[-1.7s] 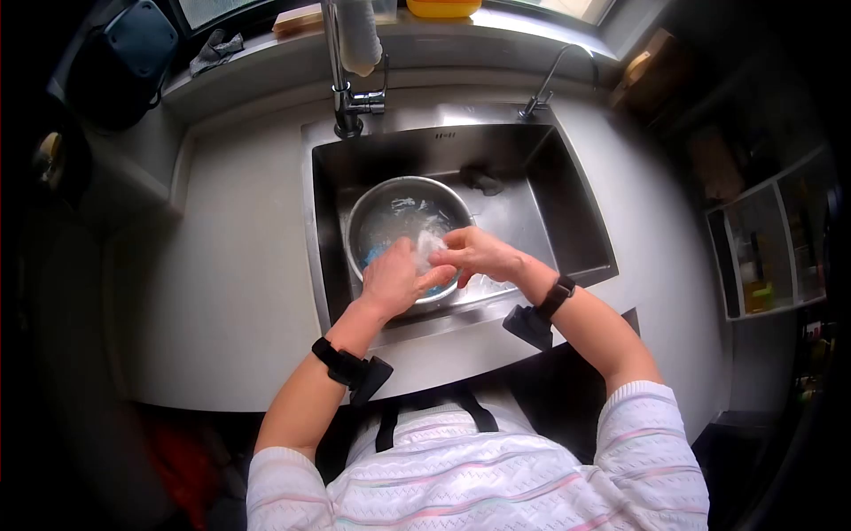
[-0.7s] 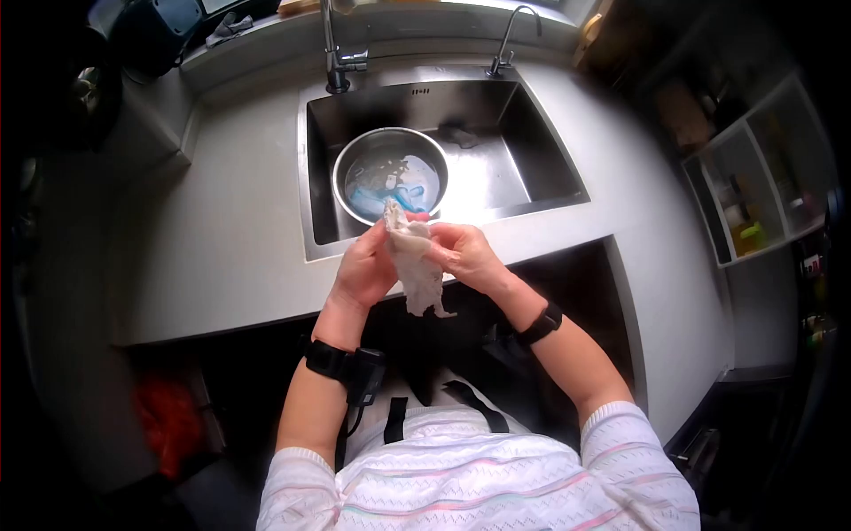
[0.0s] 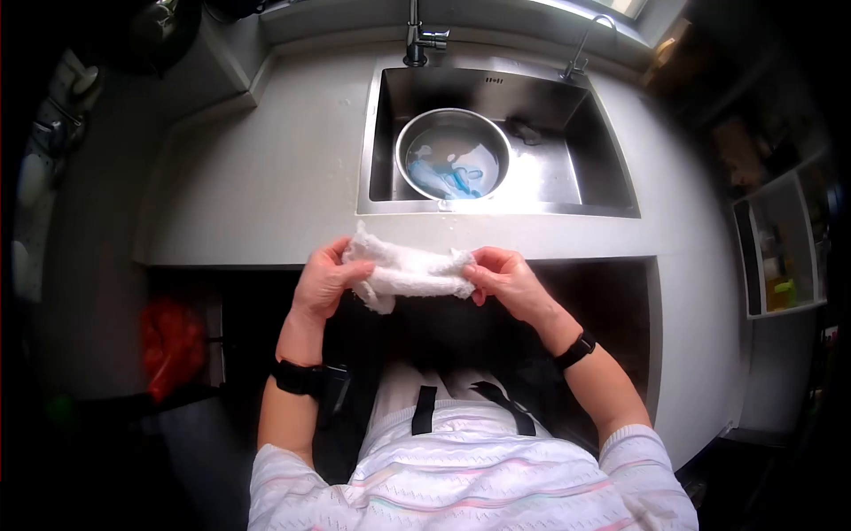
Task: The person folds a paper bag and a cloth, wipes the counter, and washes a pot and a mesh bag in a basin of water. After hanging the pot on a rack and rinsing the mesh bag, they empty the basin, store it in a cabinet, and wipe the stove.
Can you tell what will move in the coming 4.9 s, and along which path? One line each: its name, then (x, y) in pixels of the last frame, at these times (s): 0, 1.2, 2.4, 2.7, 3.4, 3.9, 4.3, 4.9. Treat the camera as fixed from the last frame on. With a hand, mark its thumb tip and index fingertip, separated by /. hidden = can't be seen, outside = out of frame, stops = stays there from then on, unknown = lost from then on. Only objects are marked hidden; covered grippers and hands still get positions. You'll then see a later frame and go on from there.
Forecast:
white fluffy cloth: (410, 271) (365, 92) (533, 218) (541, 221) (633, 173) (596, 91) (533, 58) (470, 58)
left hand: (370, 261)/(372, 235) (387, 69)/(384, 54) (582, 220)/(571, 189) (479, 201)/(478, 171) (363, 208)/(363, 183) (363, 206)/(360, 179) (364, 204)/(360, 174) unknown
right hand: (467, 265)/(461, 267) (579, 227)/(581, 207) (588, 217)/(595, 200) (519, 220)/(541, 190) (625, 177)/(637, 160) (590, 97)/(590, 89) (512, 65)/(516, 57) (474, 71)/(465, 56)

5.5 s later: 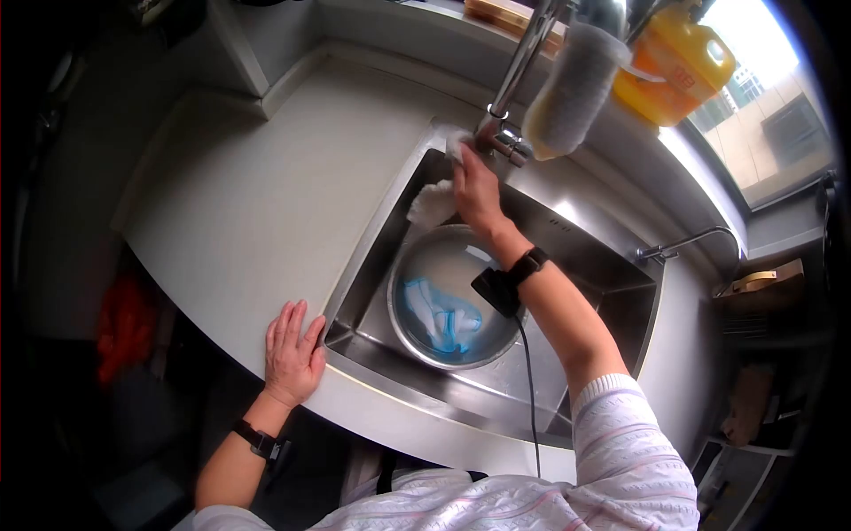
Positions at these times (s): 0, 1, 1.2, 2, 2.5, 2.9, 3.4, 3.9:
white fluffy cloth: (439, 190) (411, 157) (385, 192) (352, 375) (402, 378) (444, 336) (459, 272) (427, 277)
left hand: (315, 347)/(319, 313) (314, 352)/(310, 321) (314, 353)/(309, 319) (338, 376)/(346, 356) (399, 374)/(403, 365) (422, 308)/(423, 297) (450, 276)/(450, 261) (428, 256)/(443, 259)
right hand: (457, 161)/(456, 141) (400, 163)/(403, 142) (377, 212)/(378, 184) (377, 397)/(359, 383) (418, 386)/(421, 367) (512, 330)/(502, 311) (476, 276)/(474, 264) (444, 275)/(437, 264)

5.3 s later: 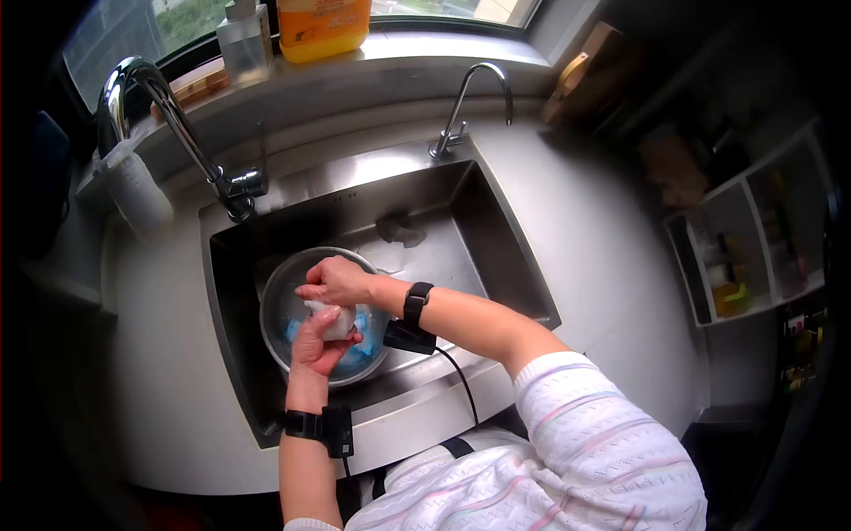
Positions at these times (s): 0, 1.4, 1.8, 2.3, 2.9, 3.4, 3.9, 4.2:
white fluffy cloth: (332, 320) (334, 345) (352, 350) (355, 351) (455, 332) (511, 326) (488, 326) (485, 332)
left hand: (326, 302)/(335, 293) (330, 367)/(326, 357) (361, 393)/(325, 361) (334, 363)/(338, 353) (435, 321)/(443, 313) (559, 346)/(546, 309) (518, 362)/(522, 310) (507, 354)/(501, 328)
right hand: (302, 291)/(314, 292) (332, 358)/(331, 350) (343, 356)/(346, 354) (363, 379)/(359, 364) (495, 340)/(481, 343) (559, 320)/(540, 326) (525, 340)/(516, 319) (525, 341)/(518, 318)

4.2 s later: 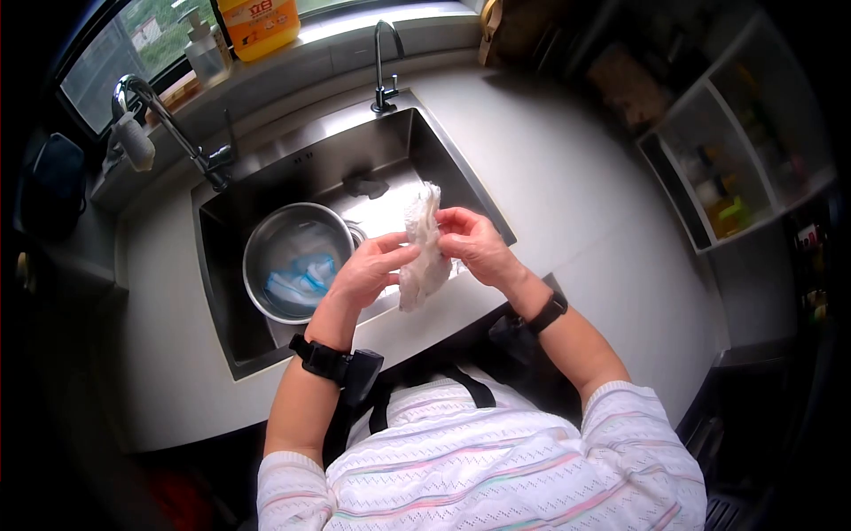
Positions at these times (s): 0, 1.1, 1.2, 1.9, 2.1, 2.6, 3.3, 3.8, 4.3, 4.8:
white fluffy cloth: (423, 248) (405, 284) (405, 284) (486, 122) (502, 64) outside outside stops
gray mesh scrubbing cloth: (364, 185) (364, 185) (364, 185) (364, 185) (364, 185) (364, 185) (364, 185) (354, 186) (322, 221) (317, 271)
left hand: (417, 248)/(422, 233) (409, 258)/(411, 252) (400, 252)/(406, 245) (449, 78)/(448, 77) (478, 34)/(474, 36) outside (468, 8)/outside (273, 236)/(278, 230) (161, 378)/(160, 368) (220, 380)/(219, 369)
right hand: (439, 237)/(432, 217) (441, 276)/(430, 243) (439, 269)/(423, 213) (551, 87)/(540, 91) (568, 47)/(559, 52) outside outside (361, 183)/(351, 177) (307, 202)/(302, 202) (304, 262)/(310, 257)

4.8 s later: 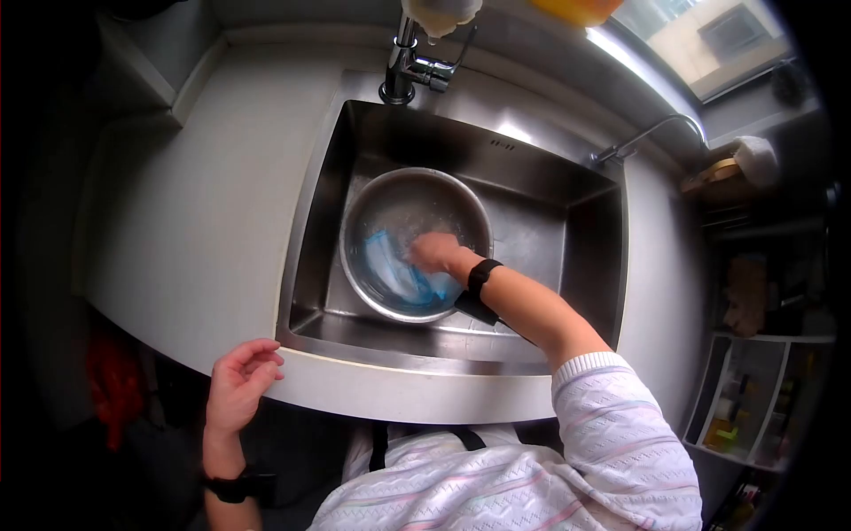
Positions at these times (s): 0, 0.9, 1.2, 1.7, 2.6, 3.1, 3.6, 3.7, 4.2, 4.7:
gray mesh scrubbing cloth: (418, 252) (543, 289) (538, 228) (518, 258) outside hidden hidden hidden hidden hidden
white cloth with blue stripes and trim: (399, 269) (399, 269) (399, 269) (399, 269) (399, 269) (396, 270) (411, 263) (407, 255) (416, 243) (412, 257)
left hand: (272, 362)/(275, 341) (350, 328)/(356, 312) (361, 324)/(365, 311) (304, 325)/(307, 309) (276, 330)/(274, 308) (274, 327)/(276, 302) (382, 251)/(378, 235) (386, 226)/(382, 228) (394, 220)/(388, 223) (391, 217)/(382, 226)
right hand: (420, 243)/(425, 239) (541, 264)/(539, 260) (553, 232)/(551, 223) (538, 247)/(541, 246) outside (414, 280)/(407, 255) (423, 241)/(425, 240) (417, 231)/(417, 242) (432, 223)/(438, 228) (407, 231)/(413, 233)

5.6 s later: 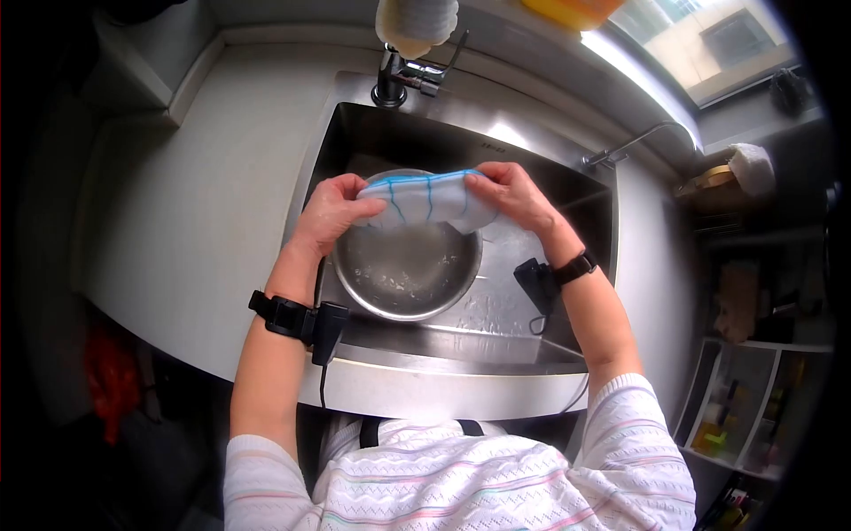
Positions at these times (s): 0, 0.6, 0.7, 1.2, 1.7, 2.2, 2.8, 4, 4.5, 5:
white cloth with blue stripes and trim: (425, 200) (416, 237) (413, 238) (407, 240) (388, 239) (400, 239) (392, 246) (419, 246) (424, 245) (403, 293)
left hand: (383, 203)/(375, 189) (379, 217)/(372, 208) (377, 221)/(369, 214) (381, 231)/(374, 219) (371, 209)/(386, 216) (370, 224)/(356, 217) (379, 227)/(383, 219) (398, 213)/(426, 220) (437, 256)/(417, 241) (430, 296)/(442, 293)
right hand: (466, 175)/(465, 181) (449, 196)/(447, 198) (449, 196)/(447, 201) (424, 234)/(426, 226) (378, 213)/(372, 226) (424, 222)/(431, 223) (398, 222)/(404, 226) (427, 190)/(417, 201) (421, 218)/(432, 215) (440, 275)/(427, 251)

